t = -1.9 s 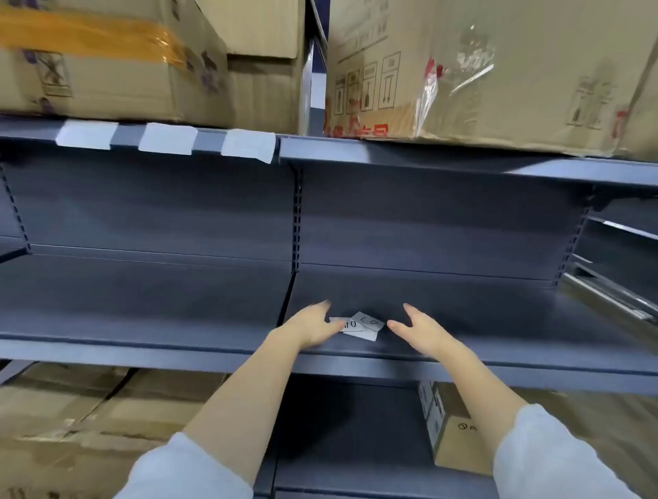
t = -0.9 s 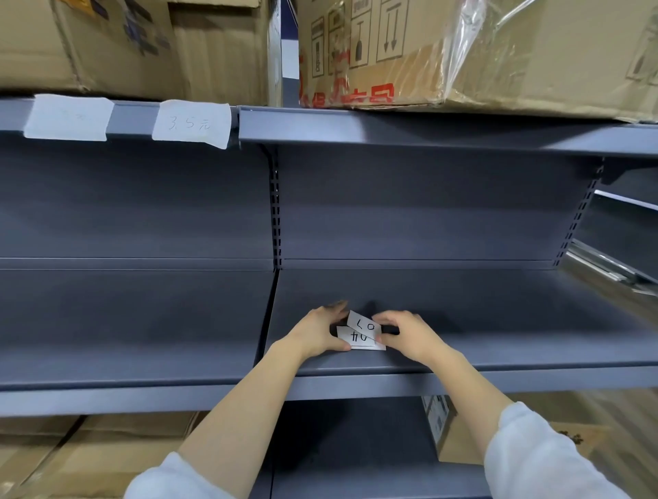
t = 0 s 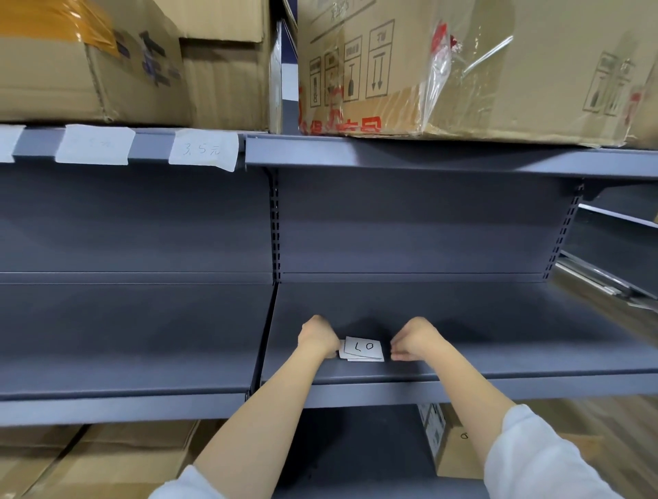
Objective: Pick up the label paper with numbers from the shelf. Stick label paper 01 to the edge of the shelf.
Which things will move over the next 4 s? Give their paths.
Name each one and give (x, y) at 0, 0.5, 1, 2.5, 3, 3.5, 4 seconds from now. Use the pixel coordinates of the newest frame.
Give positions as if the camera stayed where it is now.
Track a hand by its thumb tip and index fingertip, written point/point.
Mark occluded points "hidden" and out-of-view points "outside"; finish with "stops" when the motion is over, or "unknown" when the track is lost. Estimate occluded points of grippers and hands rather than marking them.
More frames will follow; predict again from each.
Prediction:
stack of white numbered paper labels: (362, 349) (366, 349) (365, 349) outside hidden hidden hidden
left hand: (329, 345)/(327, 341) (346, 350)/(343, 344) (345, 350)/(342, 347) outside unknown
right hand: (394, 351)/(392, 346) (379, 352)/(389, 346) (382, 357)/(388, 349) outside unknown

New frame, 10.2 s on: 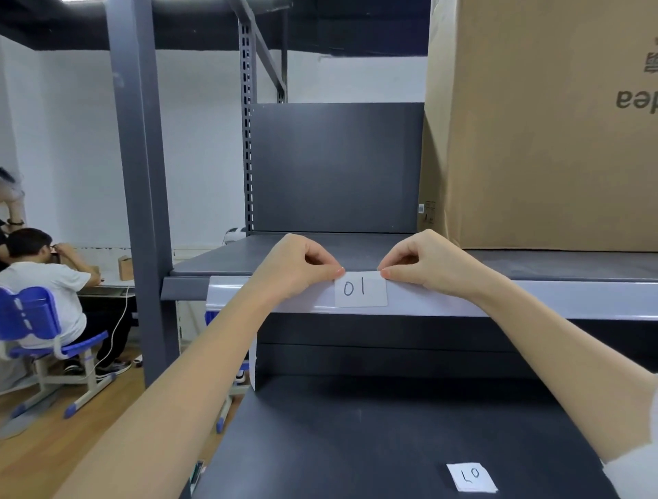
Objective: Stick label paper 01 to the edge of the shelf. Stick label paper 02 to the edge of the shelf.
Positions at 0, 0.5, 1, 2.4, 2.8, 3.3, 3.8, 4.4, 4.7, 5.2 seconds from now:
stack of white numbered paper labels: (472, 477) (472, 477) (472, 477) (468, 475) (470, 475) (467, 471) (420, 471) (472, 477) (470, 476) (429, 468)
left hand: (344, 268)/(344, 275) (325, 324)/(286, 276) outside/(348, 471) (460, 487)/(448, 448) (458, 479)/(453, 447) (452, 476)/(446, 448) (409, 479)/(406, 452) (460, 484)/(451, 448) (458, 482)/(453, 453) (424, 477)/(414, 447)
right hand: (380, 271)/(376, 278) (453, 328)/(435, 300) outside/(613, 488) (480, 480)/(463, 454) (482, 482)/(468, 456) (476, 475)/(461, 449) (431, 475)/(419, 455) (485, 489)/(471, 448) (484, 486)/(469, 457) (455, 486)/(440, 443)

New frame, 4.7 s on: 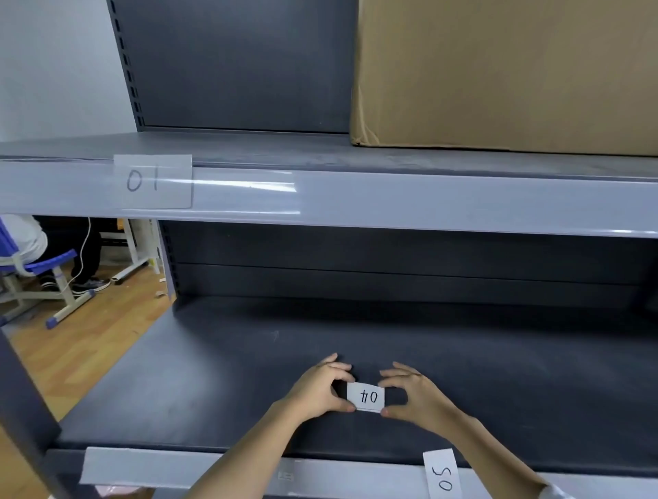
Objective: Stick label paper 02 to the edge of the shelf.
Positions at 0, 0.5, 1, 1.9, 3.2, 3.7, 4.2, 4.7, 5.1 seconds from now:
stack of white numbered paper labels: (366, 397) (325, 389) (310, 392) hidden (305, 387) stops
white paper label 02: hidden (354, 395) (350, 396) (366, 390) outside (629, 141) (576, 150) stops
left hand: (354, 402)/(358, 374) (317, 397)/(316, 368) (313, 403)/(309, 355) (355, 394)/(359, 364) outside/(650, 455) (603, 165)/(575, 111) (552, 166)/(551, 112) (530, 178)/(519, 183) (521, 180)/(530, 186)
right hand: (377, 406)/(372, 378) (347, 406)/(346, 365) (351, 404)/(350, 367) (375, 398)/(371, 370) outside (652, 156)/(628, 107) (579, 131)/(605, 135) (584, 138)/(600, 139) (584, 137)/(604, 138)

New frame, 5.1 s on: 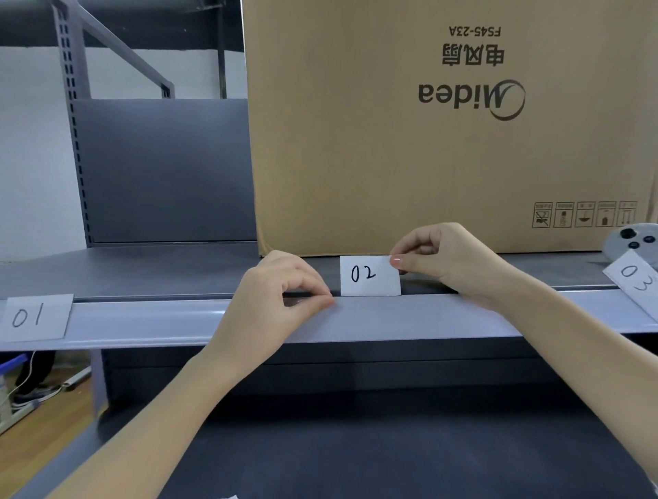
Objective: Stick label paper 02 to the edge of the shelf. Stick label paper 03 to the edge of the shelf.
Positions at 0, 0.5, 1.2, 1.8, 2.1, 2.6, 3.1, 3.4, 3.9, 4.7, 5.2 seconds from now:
white paper label 02: (370, 276) (372, 302) (374, 307) stops
white paper label 03: (636, 282) (636, 282) (636, 282) (636, 282) (636, 282) (636, 282) (636, 282) (636, 282) (636, 282) (635, 290) (635, 297)
left hand: (333, 297)/(334, 303) (331, 295)/(336, 304) (338, 293)/(356, 281) (340, 291)/(354, 261) (332, 285)/(342, 257) (324, 319)/(311, 261) outside/(482, 442) outside/(613, 416) outside/(635, 278) (612, 251)/(612, 257) (599, 261)/(601, 268)
right hand: (385, 260)/(388, 263) (390, 280)/(391, 286) (392, 283)/(395, 294) (393, 287)/(396, 297) (391, 281)/(388, 286) (432, 314)/(419, 259) outside/(651, 428) outside outside (653, 284)/(629, 285) (636, 273)/(641, 287)

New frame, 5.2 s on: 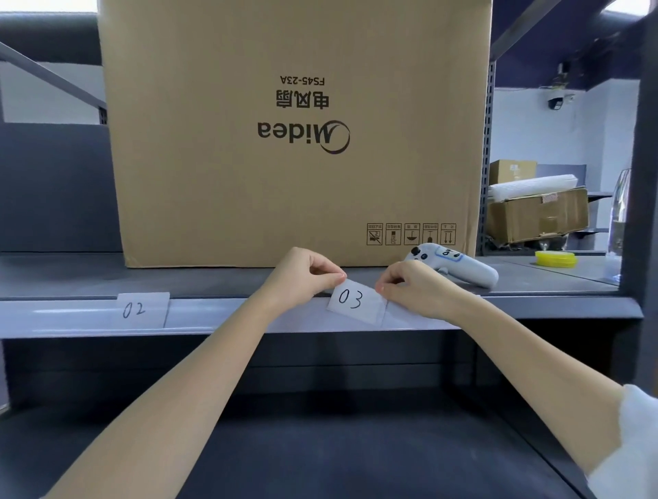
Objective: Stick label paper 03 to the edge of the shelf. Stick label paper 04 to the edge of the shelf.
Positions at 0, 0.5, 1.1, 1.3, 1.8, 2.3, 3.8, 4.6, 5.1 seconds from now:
white paper label 03: (358, 302) (354, 304) (355, 307) (356, 307) (359, 306) (361, 308) (337, 316) (337, 316) hidden
left hand: (344, 274)/(348, 279) (339, 282)/(341, 287) (337, 291)/(338, 296) (339, 290)/(340, 295) (345, 289)/(349, 293) (344, 288)/(346, 295) (14, 468)/(37, 389) outside outside
right hand: (375, 283)/(376, 295) (370, 283)/(378, 300) (370, 287)/(377, 298) (373, 287)/(385, 298) (380, 286)/(392, 300) (378, 288)/(389, 301) (259, 447)/(297, 375) outside/(172, 455) (44, 496)/(93, 446)

